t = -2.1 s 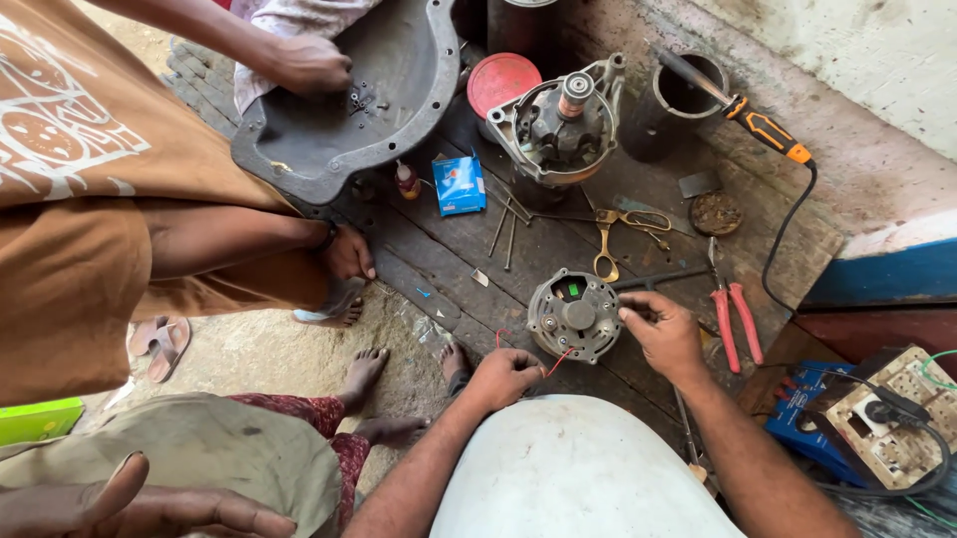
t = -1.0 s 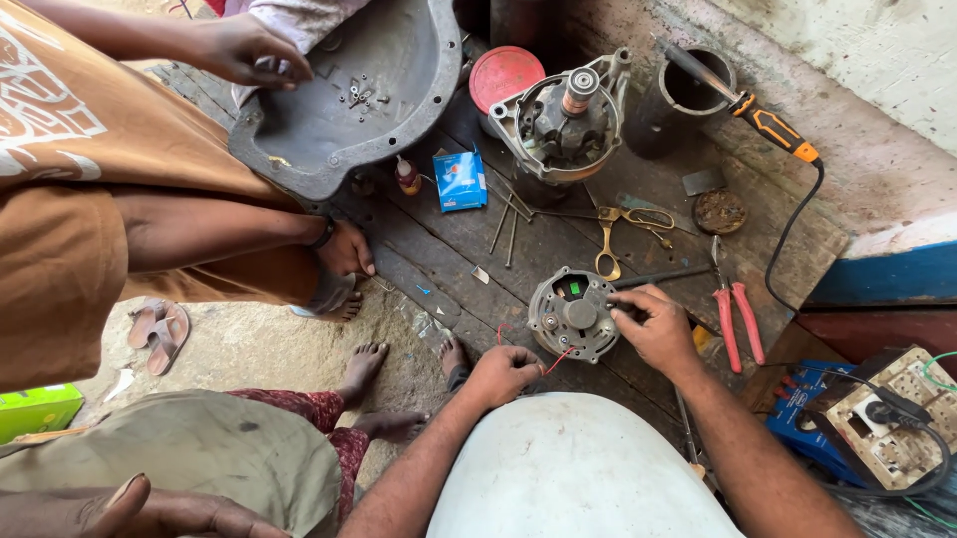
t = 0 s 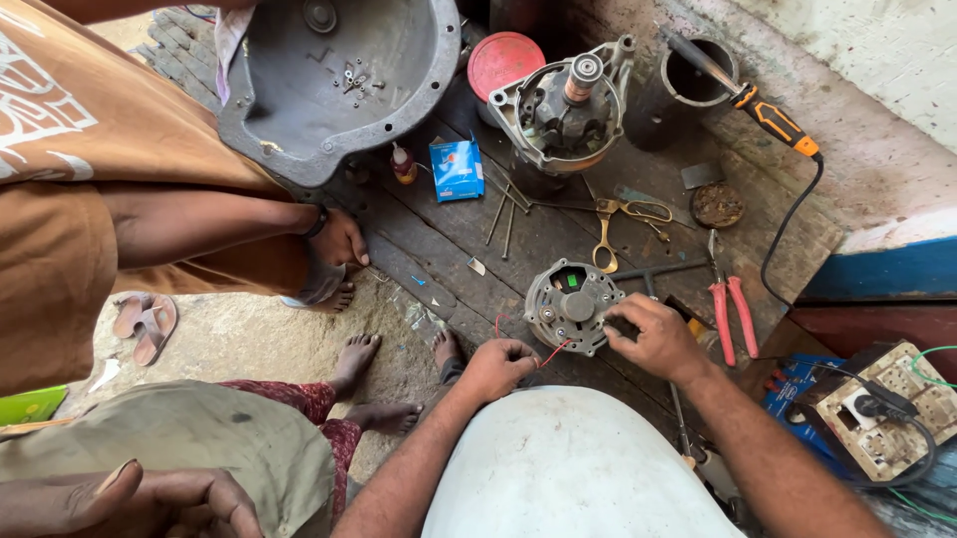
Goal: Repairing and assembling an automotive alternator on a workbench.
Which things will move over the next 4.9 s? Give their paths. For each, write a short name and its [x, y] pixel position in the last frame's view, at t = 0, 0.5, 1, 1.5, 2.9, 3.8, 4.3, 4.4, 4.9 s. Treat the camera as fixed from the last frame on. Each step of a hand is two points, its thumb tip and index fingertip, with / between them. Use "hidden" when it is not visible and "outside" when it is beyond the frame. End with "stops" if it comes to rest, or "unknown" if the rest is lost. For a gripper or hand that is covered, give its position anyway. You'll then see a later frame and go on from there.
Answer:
left hand: [534, 363]/[532, 361] [533, 362]/[530, 359] [534, 362]/[531, 359] [533, 361]/[529, 358] [534, 360]/[531, 358] [530, 358]/[528, 355] [516, 340]/[519, 333] stops
right hand: [606, 332]/[609, 315] [605, 331]/[608, 314] [601, 330]/[608, 314] [599, 329]/[606, 312] [604, 325]/[608, 315] [622, 303]/[617, 288] [617, 311]/[620, 294] [616, 311]/[621, 296] [605, 311]/[610, 295]

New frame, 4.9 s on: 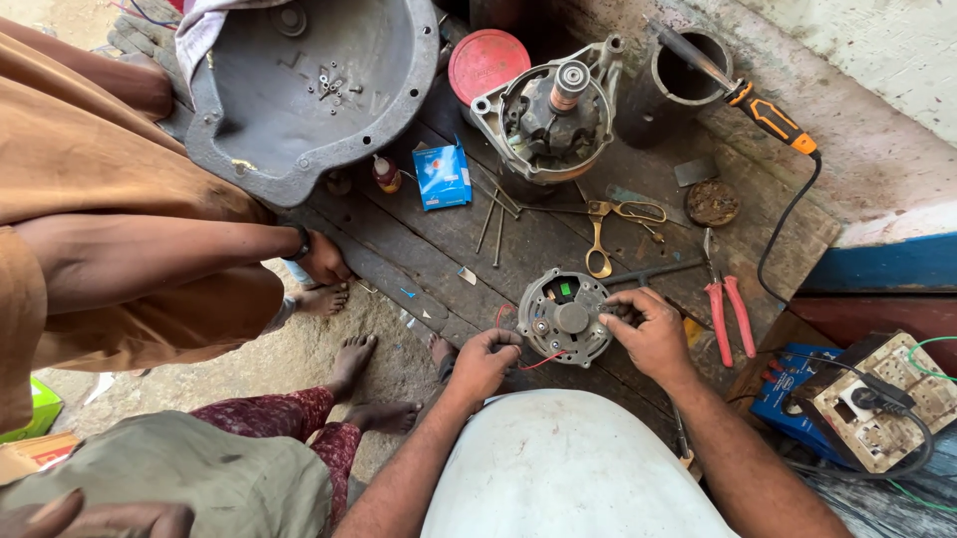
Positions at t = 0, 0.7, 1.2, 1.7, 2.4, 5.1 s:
left hand: [516, 351]/[519, 344] [502, 341]/[506, 330] [478, 320]/[506, 312] [501, 316]/[508, 298] [428, 153]/[423, 141] [345, 76]/[343, 64]
right hand: [603, 319]/[608, 303] [606, 320]/[606, 301] [604, 317]/[607, 303] [610, 319]/[614, 305] [628, 309]/[633, 293] [671, 337]/[675, 313]

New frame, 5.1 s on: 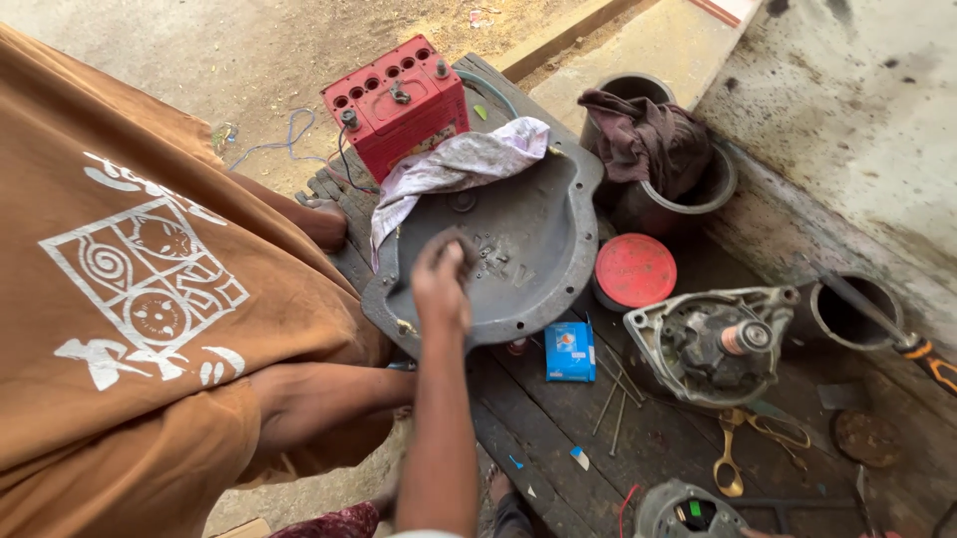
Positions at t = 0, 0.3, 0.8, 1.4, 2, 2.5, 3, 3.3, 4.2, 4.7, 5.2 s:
left hand: [459, 251]/[460, 239] [567, 454]/[576, 440] outside outside outside outside outside outside outside outside [472, 280]/[473, 263]
right hand: outside/[754, 516] outside outside outside outside outside outside outside outside outside outside

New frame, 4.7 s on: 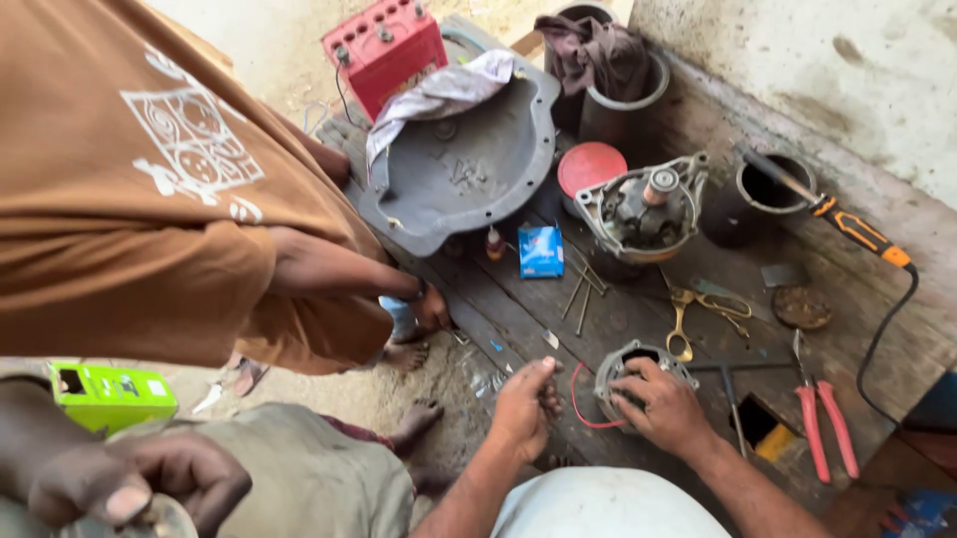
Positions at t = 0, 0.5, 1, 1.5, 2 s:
left hand: [545, 359]/[555, 367] [452, 172]/[452, 159] [457, 165]/[459, 158] [451, 209]/[463, 219] [517, 350]/[523, 378]
right hand: [614, 400]/[622, 386] [620, 389]/[638, 374] [640, 405]/[634, 403] [623, 408]/[638, 392] [605, 402]/[612, 372]

